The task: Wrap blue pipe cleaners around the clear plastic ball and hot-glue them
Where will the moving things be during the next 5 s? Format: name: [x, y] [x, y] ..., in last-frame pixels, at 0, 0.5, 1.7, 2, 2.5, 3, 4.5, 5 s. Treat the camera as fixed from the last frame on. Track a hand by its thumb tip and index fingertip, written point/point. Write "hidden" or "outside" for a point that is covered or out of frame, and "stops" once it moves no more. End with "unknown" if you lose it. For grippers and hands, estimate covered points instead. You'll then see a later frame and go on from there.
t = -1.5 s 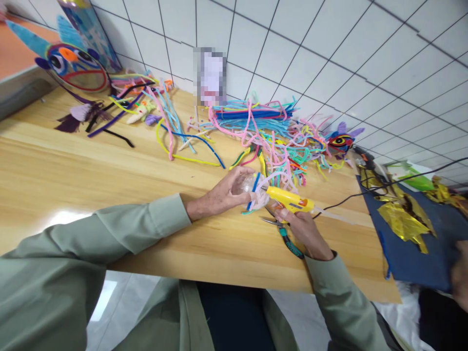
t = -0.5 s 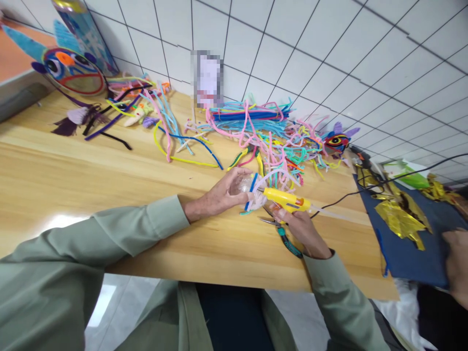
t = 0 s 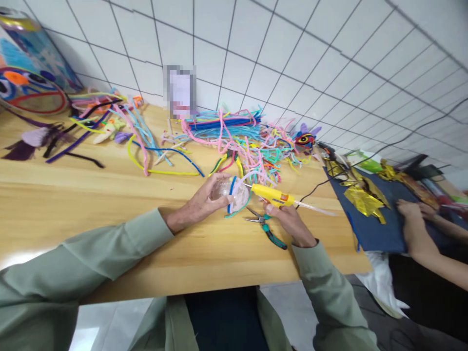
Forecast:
yellow hot glue gun: [272, 196] [308, 195] stops
left hand: [233, 199]/[230, 179] [234, 200]/[231, 180] [237, 209]/[238, 185] stops
right hand: [264, 206]/[263, 203] [314, 202]/[312, 195] [236, 189]/[244, 194] [237, 190]/[244, 195] [239, 189]/[245, 195] [239, 189]/[243, 191] [236, 186]/[243, 187] [237, 185]/[243, 188]

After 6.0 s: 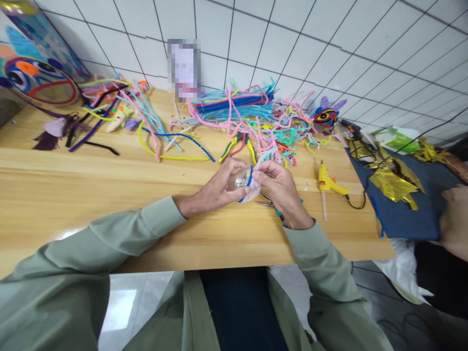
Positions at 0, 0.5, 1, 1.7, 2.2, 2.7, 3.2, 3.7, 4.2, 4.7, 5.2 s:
left hand: [249, 190]/[248, 170] [249, 191]/[249, 171] [248, 195]/[258, 170] [246, 194]/[257, 173] [244, 178]/[245, 162] [244, 176]/[242, 159] [245, 179]/[243, 162] [247, 184]/[246, 164] [246, 183]/[247, 164] stops
right hand: [248, 172]/[255, 174] [250, 169]/[256, 173] [249, 173]/[256, 169] [258, 173]/[261, 168] [259, 176]/[260, 172] [250, 183]/[250, 180] [250, 186]/[250, 181] [250, 190]/[243, 178] [249, 188]/[243, 177] stops

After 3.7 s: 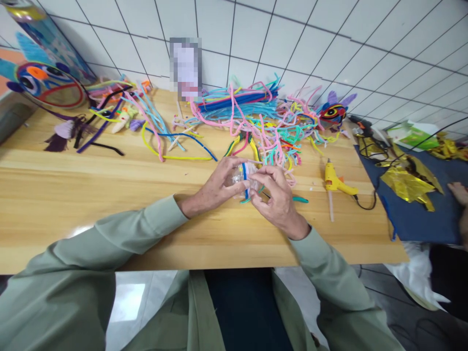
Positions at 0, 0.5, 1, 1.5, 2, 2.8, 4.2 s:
left hand: [249, 184]/[248, 164] [248, 183]/[249, 164] [248, 183]/[250, 163] [249, 183]/[252, 165] [249, 184]/[251, 165] [250, 171]/[245, 160] [247, 166]/[244, 158]
right hand: [253, 190]/[246, 178] [252, 188]/[245, 177] [252, 188]/[246, 177] [252, 188]/[246, 174] [253, 189]/[243, 172] [251, 186]/[244, 167] [248, 187]/[243, 165]

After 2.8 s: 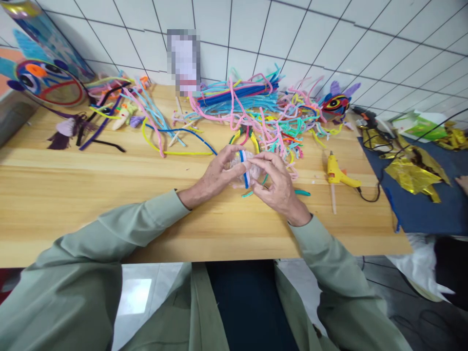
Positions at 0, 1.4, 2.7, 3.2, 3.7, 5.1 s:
clear plastic ball wrapped with pipe cleaners: [245, 169] [243, 168] [248, 173] [247, 174] [247, 177] [248, 184]
left hand: [250, 165]/[246, 153] [248, 160]/[245, 152] [251, 186]/[253, 163] [251, 186]/[254, 163] [251, 188]/[253, 165] [249, 201]/[255, 170]
right hand: [252, 179]/[245, 161] [249, 180]/[243, 158] [249, 182]/[247, 173] [250, 179]/[248, 173] [251, 181]/[247, 172] [251, 190]/[247, 179]

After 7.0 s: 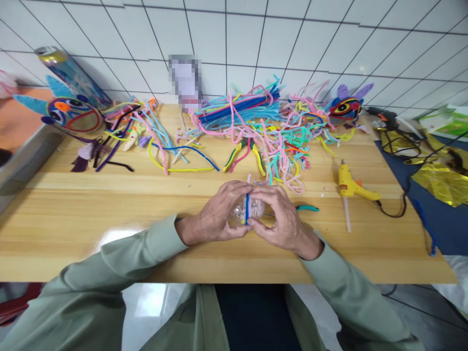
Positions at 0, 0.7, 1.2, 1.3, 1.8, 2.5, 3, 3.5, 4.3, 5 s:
clear plastic ball wrapped with pipe cleaners: [247, 208] [248, 208] [249, 207] [248, 205] [248, 206] [246, 205] [241, 191] stops
yellow hot glue gun: [350, 185] [350, 185] [350, 185] [350, 185] [350, 187] [346, 178] [297, 189] [290, 200] [285, 200] [285, 200]
left hand: [251, 228]/[256, 190] [252, 223]/[258, 192] [251, 220]/[258, 192] [251, 220]/[257, 192] [248, 218]/[254, 195] [250, 219]/[254, 195] [246, 205]/[243, 177] stops
right hand: [250, 215]/[248, 198] [252, 211]/[247, 202] [254, 208]/[249, 198] [253, 207]/[248, 199] [339, 191]/[332, 180] [353, 186]/[350, 177] [288, 204]/[283, 203] [281, 208]/[279, 208] [280, 211]/[274, 213] [278, 210]/[274, 211]

